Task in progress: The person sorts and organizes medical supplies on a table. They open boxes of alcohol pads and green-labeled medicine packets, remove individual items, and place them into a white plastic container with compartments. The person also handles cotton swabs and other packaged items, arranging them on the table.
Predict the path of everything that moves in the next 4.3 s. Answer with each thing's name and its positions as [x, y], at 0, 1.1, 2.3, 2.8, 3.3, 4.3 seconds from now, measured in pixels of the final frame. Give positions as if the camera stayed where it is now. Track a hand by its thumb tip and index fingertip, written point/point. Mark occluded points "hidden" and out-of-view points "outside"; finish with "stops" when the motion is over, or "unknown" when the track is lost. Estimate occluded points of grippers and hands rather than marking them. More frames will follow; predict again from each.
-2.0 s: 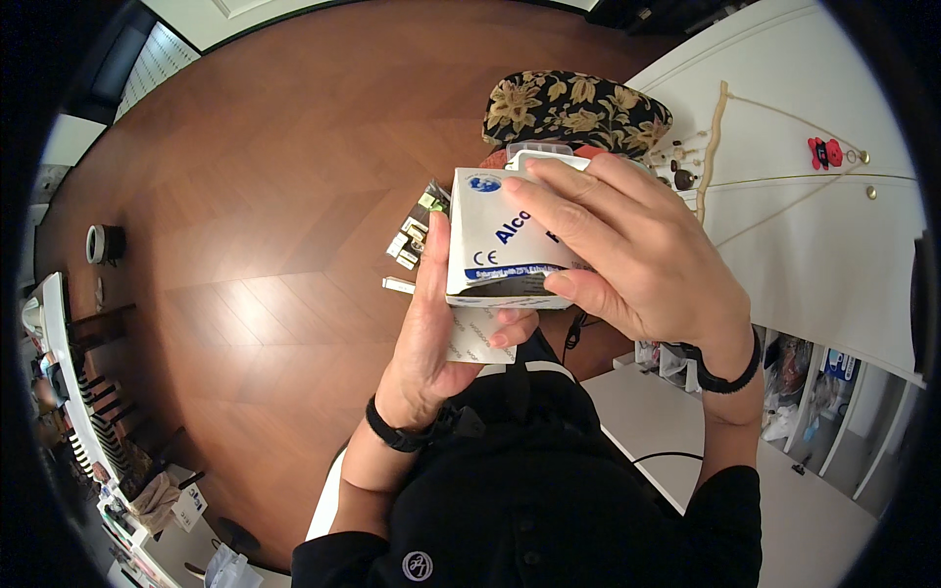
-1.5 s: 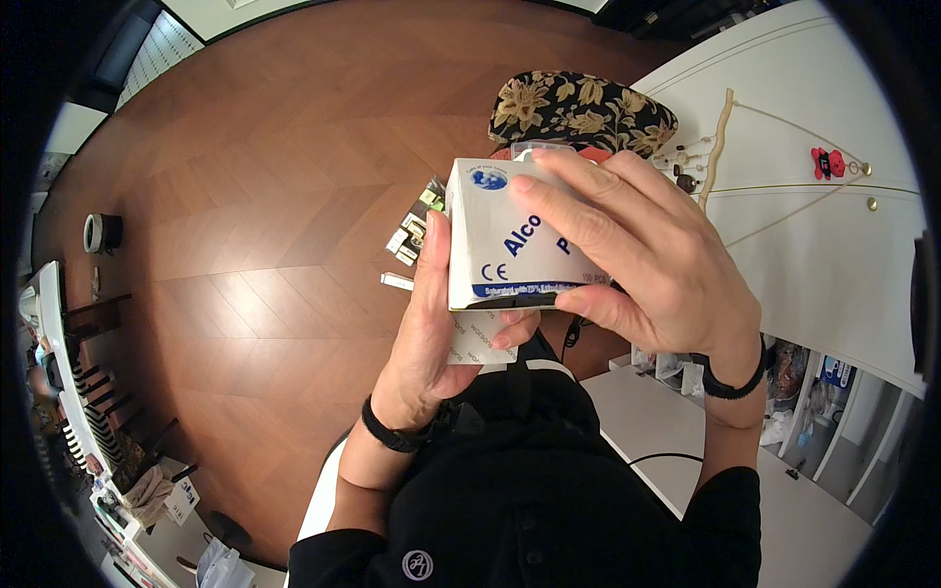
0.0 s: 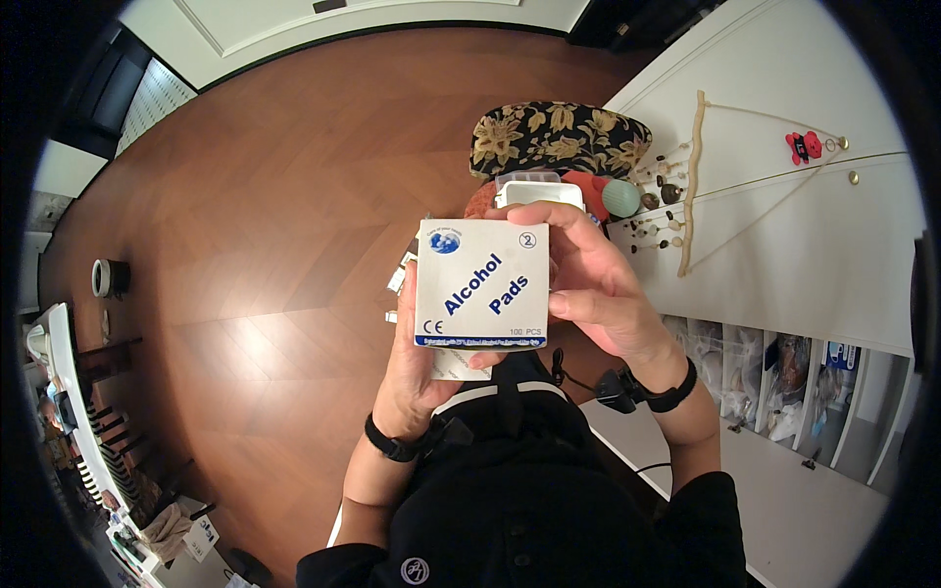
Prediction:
white alcohol pads box: [482, 284] [522, 310] [498, 286] [490, 289] [499, 288] [507, 288]
stack of flat white dressing packets: [459, 365] [477, 370] [452, 362] [448, 364] [447, 357] [409, 273]
left hand: [395, 257]/[480, 242] [466, 265]/[522, 290] [395, 259]/[473, 257] [388, 257]/[469, 253] [410, 253]/[468, 240] [395, 250]/[413, 207]
right hand: [553, 304]/[514, 216] [539, 317]/[517, 295] [558, 298]/[525, 222] [547, 317]/[521, 188] [566, 313]/[534, 186] [571, 323]/[547, 203]

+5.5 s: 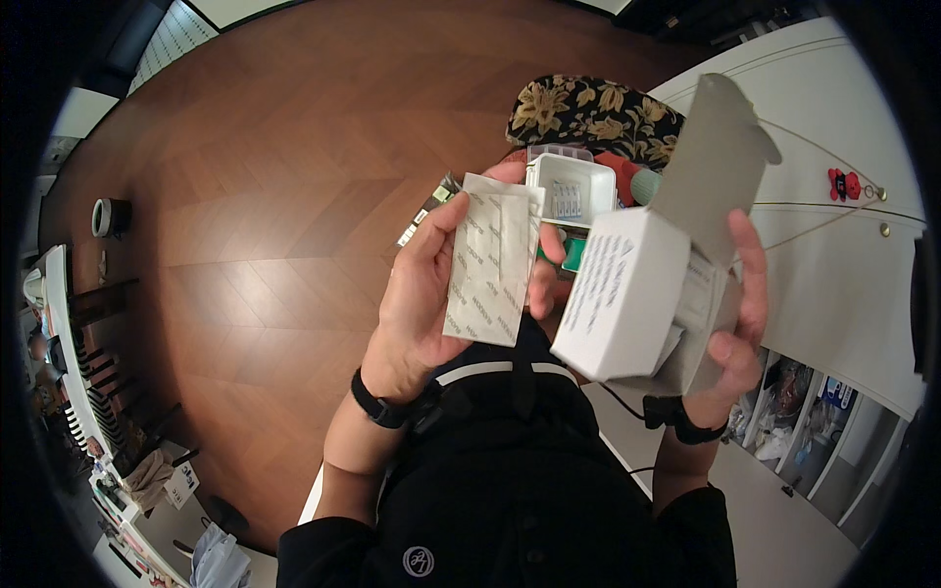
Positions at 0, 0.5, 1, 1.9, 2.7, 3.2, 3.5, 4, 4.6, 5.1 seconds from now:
white alcohol pads box: [647, 294] [536, 343] [681, 262] [668, 269] [573, 258] [572, 261] [573, 257] [574, 260] [561, 263] [547, 245]
stack of flat white dressing packets: [493, 260] [480, 176] [513, 241] [524, 257] [602, 313] [456, 233] [433, 230] [434, 233] [449, 241] [487, 257]
left hand: [461, 193]/[528, 165] [463, 207]/[522, 174] [523, 206]/[558, 169] [557, 251]/[548, 206] [594, 333]/[597, 298] [481, 240]/[435, 192] [436, 228]/[398, 186] [445, 228]/[409, 189] [431, 226]/[452, 201] [486, 250]/[485, 219]
right hand: [720, 345]/[713, 211] [602, 363]/[571, 235] [739, 309]/[746, 204] [718, 307]/[723, 205] [611, 305]/[596, 202] [630, 288]/[611, 191] [633, 285]/[615, 187] [629, 288]/[618, 191] [602, 299]/[608, 200] [572, 242]/[556, 197]

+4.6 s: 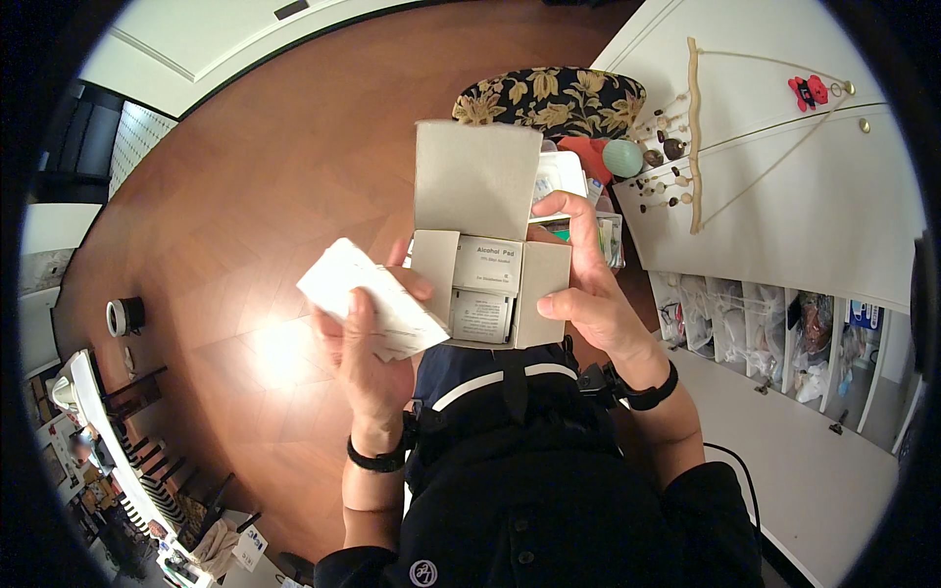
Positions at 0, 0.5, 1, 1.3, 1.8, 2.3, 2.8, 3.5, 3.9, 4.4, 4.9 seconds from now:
white alcohol pads box: [485, 287] [476, 270] [496, 264] [476, 261] [488, 255] [542, 223] [561, 201] [577, 165] [545, 164] [544, 185] [539, 183]
stack of flat white dressing packets: [373, 298] [419, 299] [418, 298] [421, 296] [442, 279] [478, 267] [496, 254] [510, 225] [505, 227] [509, 219] [511, 219]
left hand: [353, 292]/[369, 262] [413, 294]/[411, 264] [398, 278]/[416, 266] [401, 269]/[417, 268] [427, 254]/[447, 244] [460, 244]/[485, 226] [481, 238]/[509, 225] [511, 209]/[512, 207] [504, 217]/[502, 212] [511, 211]/[510, 202] [512, 210]/[511, 202]
right hand: [544, 307]/[527, 205] [498, 260]/[481, 217] [545, 224]/[515, 216] [519, 244]/[506, 225] [513, 277]/[489, 225] [544, 263]/[522, 215] [526, 277]/[516, 221] [577, 216]/[577, 177] [556, 198]/[541, 169] [550, 204]/[542, 191] [554, 189]/[544, 172]

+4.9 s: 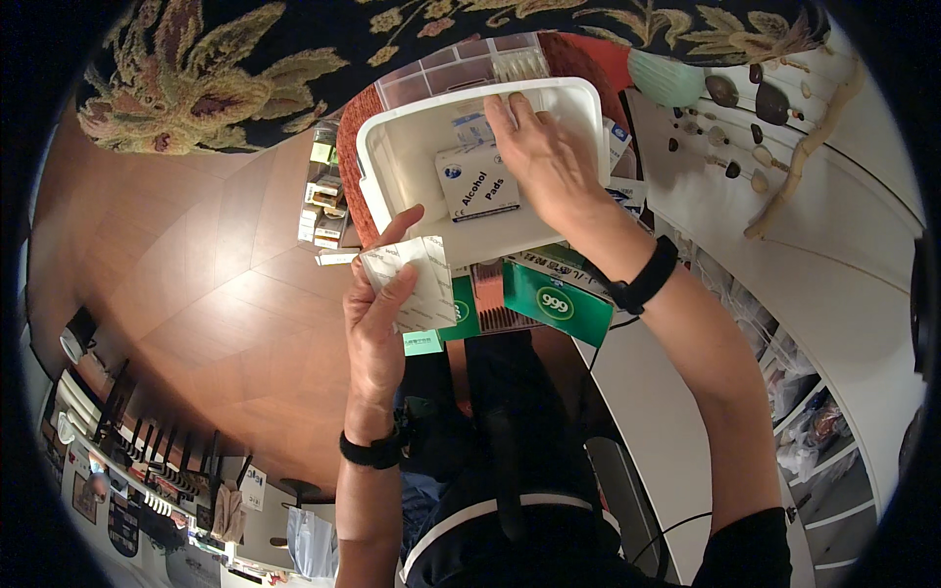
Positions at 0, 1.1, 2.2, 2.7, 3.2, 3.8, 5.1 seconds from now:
stack of flat white dressing packets: [412, 284] [420, 271] [433, 268] [458, 259] [535, 203] [516, 114] hidden
white plastic container with black handle: [478, 169] [478, 169] [478, 169] [478, 169] [478, 169] [478, 169] [352, 266]
left hand: [411, 266]/[415, 220] [422, 254]/[428, 218] [442, 254]/[435, 208] [464, 245]/[467, 221] [516, 231]/[490, 184] [402, 231]/[358, 200] [270, 363]/[250, 341]
right hand: [526, 140]/[505, 104] [490, 136]/[504, 108] [500, 126]/[492, 101] [526, 167]/[528, 118] [549, 201]/[545, 177] [529, 151]/[534, 114] [630, 128]/[628, 130]

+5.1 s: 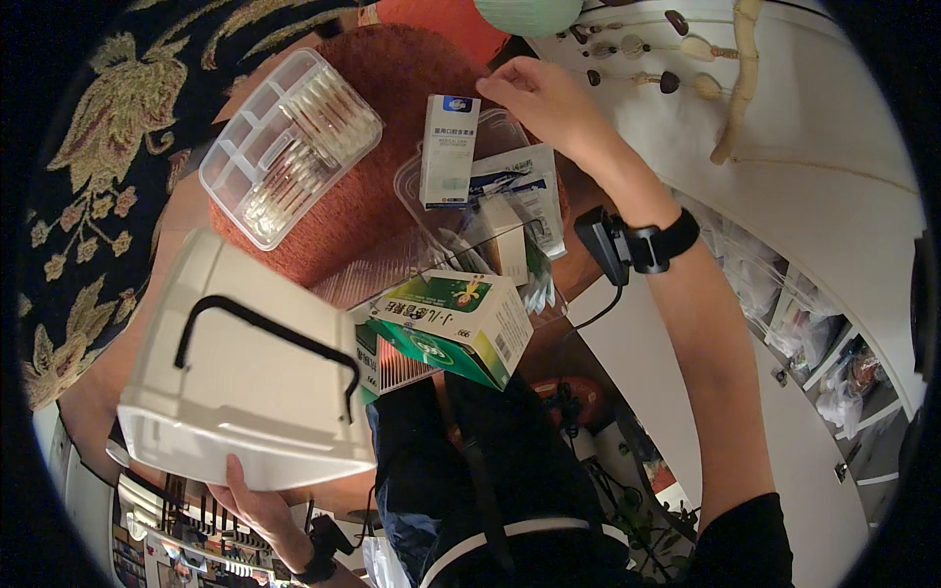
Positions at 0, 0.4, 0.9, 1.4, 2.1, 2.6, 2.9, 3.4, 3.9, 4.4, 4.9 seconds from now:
white alcohol pads box: hidden hidden hidden hidden hidden hidden [256, 455] [246, 450] [251, 505] hidden hidden
blue and white bandage strips: hidden hidden hidden hidden hidden [205, 464] [210, 456] [202, 472] [189, 487] hidden hidden
white plastic container with black handle: [247, 367] [192, 391] [190, 414] [191, 407] [232, 427] [229, 432] [234, 433] [236, 452] [232, 481] outside outside
clear compartment tray with cotton swabs: [291, 147] [291, 147] [291, 147] [291, 147] [299, 145] [302, 145] [290, 156] [287, 314] outside outside outside
small white and blue medicine box: [448, 150] [448, 150] [454, 148] [429, 151] [407, 181] stops
left hand: [227, 457]/[212, 441] [256, 465]/[245, 458] [256, 462]/[246, 457] [264, 473]/[261, 461] [288, 489]/[273, 486] [280, 496]/[272, 487] [278, 500]/[274, 490] [281, 519]/[262, 496] [263, 544]/[244, 510] outside/[216, 571] outside/[232, 582]
right hand: [485, 88]/[494, 89] [462, 87]/[458, 87] [457, 109]/[446, 103] [454, 97]/[450, 82] [351, 126]/[376, 86] [364, 124]/[372, 85] [360, 139]/[359, 101] [420, 285]/[391, 198] outside outside outside

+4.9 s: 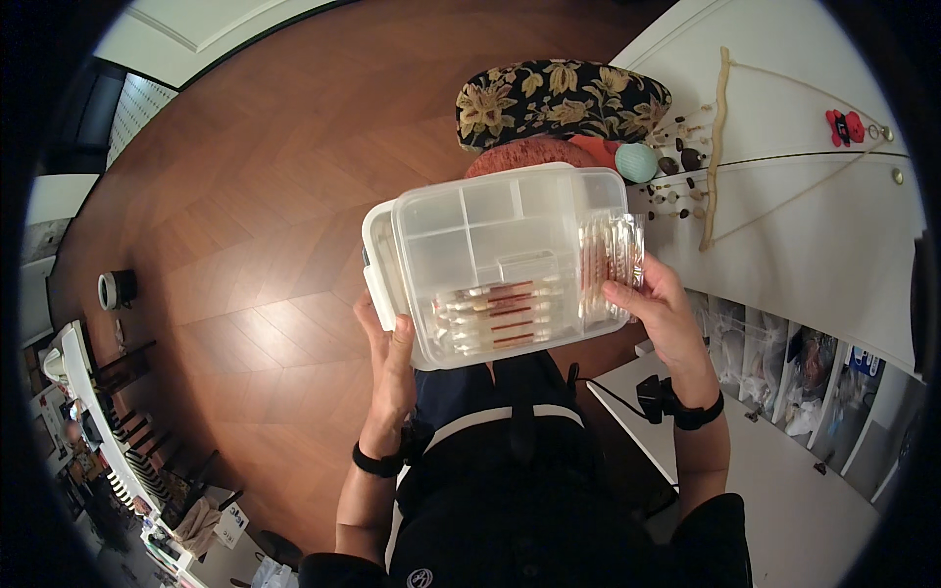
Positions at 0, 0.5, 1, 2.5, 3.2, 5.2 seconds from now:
white plastic container with black handle: [473, 268] [483, 286] [472, 288] [479, 298] [456, 299] [407, 291]
clear compartment tray with cotton swabs: [512, 265] [492, 284] [475, 287] [479, 295] [457, 297] [388, 295]
left hand: [400, 315]/[381, 283] [391, 335]/[374, 296] [372, 342]/[371, 296] [365, 322]/[387, 293] [318, 322]/[357, 291] [295, 340]/[321, 304]
right hand: [603, 285]/[594, 254] [578, 298]/[584, 238] [558, 299]/[578, 235] [588, 285]/[602, 299] [572, 285]/[591, 297] [486, 323]/[501, 267]

